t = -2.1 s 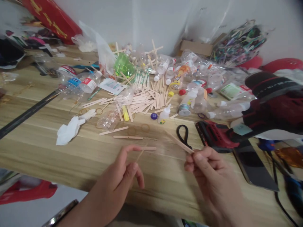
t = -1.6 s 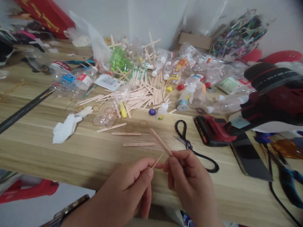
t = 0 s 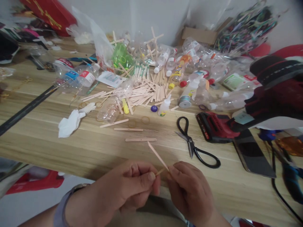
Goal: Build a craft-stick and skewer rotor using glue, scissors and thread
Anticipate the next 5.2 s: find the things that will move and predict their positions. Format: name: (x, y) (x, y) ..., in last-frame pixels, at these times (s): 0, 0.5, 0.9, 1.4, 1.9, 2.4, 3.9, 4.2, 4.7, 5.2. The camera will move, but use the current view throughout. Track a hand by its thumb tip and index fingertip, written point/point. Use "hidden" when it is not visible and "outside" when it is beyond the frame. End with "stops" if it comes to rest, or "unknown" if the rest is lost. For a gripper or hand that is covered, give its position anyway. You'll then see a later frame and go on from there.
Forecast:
thin bamboo skewer: (159, 173) (155, 169) (156, 174) (156, 171) (154, 165) (152, 159) (89, 176) (94, 174) (96, 164) (97, 162)
wooden craft stick with center hole: (164, 164) (161, 163) (159, 168) (158, 166) (159, 176) (154, 159) (156, 175) (157, 177) (157, 174) (157, 178)
left hand: (160, 172)/(154, 193) (157, 168)/(156, 188) (159, 170)/(159, 190) (151, 174)/(156, 182) (163, 174)/(154, 194) (149, 159)/(147, 174) (144, 177)/(148, 189) (143, 178)/(150, 186) (147, 169)/(146, 179) (139, 179)/(151, 182)
right hand: (172, 170)/(163, 179) (165, 176)/(159, 177) (166, 168)/(160, 170) (162, 175)/(159, 180) (164, 182)/(161, 187) (156, 160)/(153, 169) (164, 178)/(161, 190) (158, 175)/(168, 193) (159, 168)/(163, 179) (163, 174)/(162, 189)

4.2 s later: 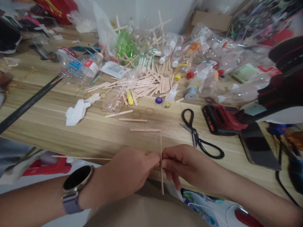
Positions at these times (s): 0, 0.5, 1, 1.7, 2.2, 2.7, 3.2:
thin bamboo skewer: (102, 159) (103, 150) (104, 148) (102, 156) (141, 153) (108, 166) (123, 148)
wooden craft stick with center hole: (161, 164) (161, 161) (162, 164) (156, 163) (140, 159) (139, 131) (159, 127)
small glue bottle with yellow-green label: (169, 98) (169, 98) (169, 98) (169, 98) (169, 98) (169, 98) (185, 103)
left hand: (148, 164)/(154, 172) (152, 156)/(151, 165) (144, 165)/(155, 168) (149, 160)/(152, 168) (138, 153)/(134, 167) (146, 127)/(142, 141) (161, 121)/(156, 135)
right hand: (162, 162)/(172, 178) (164, 155)/(167, 166) (167, 161)/(166, 175) (165, 164)/(160, 168) (149, 130)/(149, 132) (168, 109)/(174, 103) (180, 108)/(183, 102)

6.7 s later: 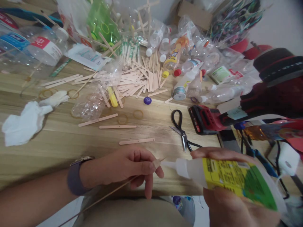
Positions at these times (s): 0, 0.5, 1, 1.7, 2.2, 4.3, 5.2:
thin bamboo skewer: (116, 190) (118, 192) (122, 194) (120, 193) (119, 191) (110, 197) (109, 196)
wooden craft stick with center hole: (157, 163) (155, 165) (164, 174) (163, 175) (157, 171) (158, 163) (159, 166)
small glue bottle with yellow-green label: (232, 178) (214, 159) (234, 159) (229, 169) (238, 174) hidden hidden
left hand: (162, 164)/(162, 180) (164, 168)/(161, 187) (168, 168)/(164, 194) (163, 171)/(156, 180) (161, 170)/(151, 178) (163, 165)/(156, 177) (164, 165)/(156, 178)
right hand: (214, 178)/(213, 154) (212, 160)/(202, 146) (235, 156)/(222, 144) (215, 166)/(211, 149) (229, 174)/(220, 153) unknown

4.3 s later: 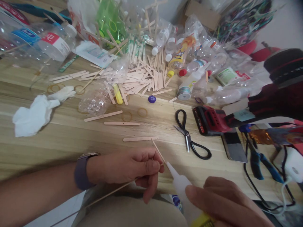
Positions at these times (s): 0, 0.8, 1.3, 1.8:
thin bamboo skewer: (116, 190) (115, 189) (115, 187) (122, 184)
wooden craft stick with center hole: (163, 160) (165, 162) (164, 163) (168, 175)
small glue bottle with yellow-green label: hidden hidden (247, 181) (224, 158)

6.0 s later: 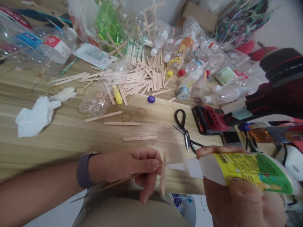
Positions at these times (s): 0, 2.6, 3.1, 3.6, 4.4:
thin bamboo skewer: (120, 181) (114, 185) (115, 186) (120, 184) (119, 183)
wooden craft stick with center hole: (164, 172) (159, 164) (160, 168) (161, 161) (161, 162)
small glue bottle with yellow-green label: (241, 172) hidden (259, 184) (211, 140) (177, 96)
left hand: (167, 163)/(156, 175) (166, 169)/(153, 171) (166, 171)/(155, 173) (165, 165)/(153, 171) (164, 163)/(156, 169)

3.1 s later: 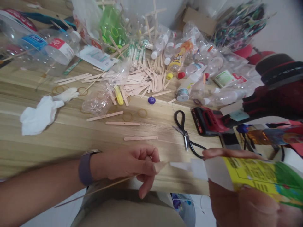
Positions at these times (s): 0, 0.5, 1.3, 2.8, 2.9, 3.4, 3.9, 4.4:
thin bamboo skewer: (116, 183) (121, 181) (120, 180) (119, 171) (119, 172) (115, 174) stops
wooden craft stick with center hole: (160, 166) (161, 159) (161, 160) (162, 151) (162, 151) (159, 146) stops
wooden craft stick with center hole: (141, 138) (141, 138) (141, 138) (165, 131) (164, 132) (162, 133) (162, 136) (160, 139)
small glue bottle with yellow-green label: (251, 178) (209, 140) (176, 97) stops
left hand: (166, 169)/(155, 171) (165, 162)/(153, 170) (164, 161)/(156, 167) (163, 147)/(157, 156) (164, 147)/(157, 159) (158, 144)/(152, 155) stops
right hand: (233, 176)/(229, 159) (212, 134)/(196, 131) (168, 103)/(170, 96) (167, 136)/(163, 141) (164, 138)/(158, 141) (161, 141)/(155, 145) (162, 144)/(155, 144) (164, 146)/(158, 142)

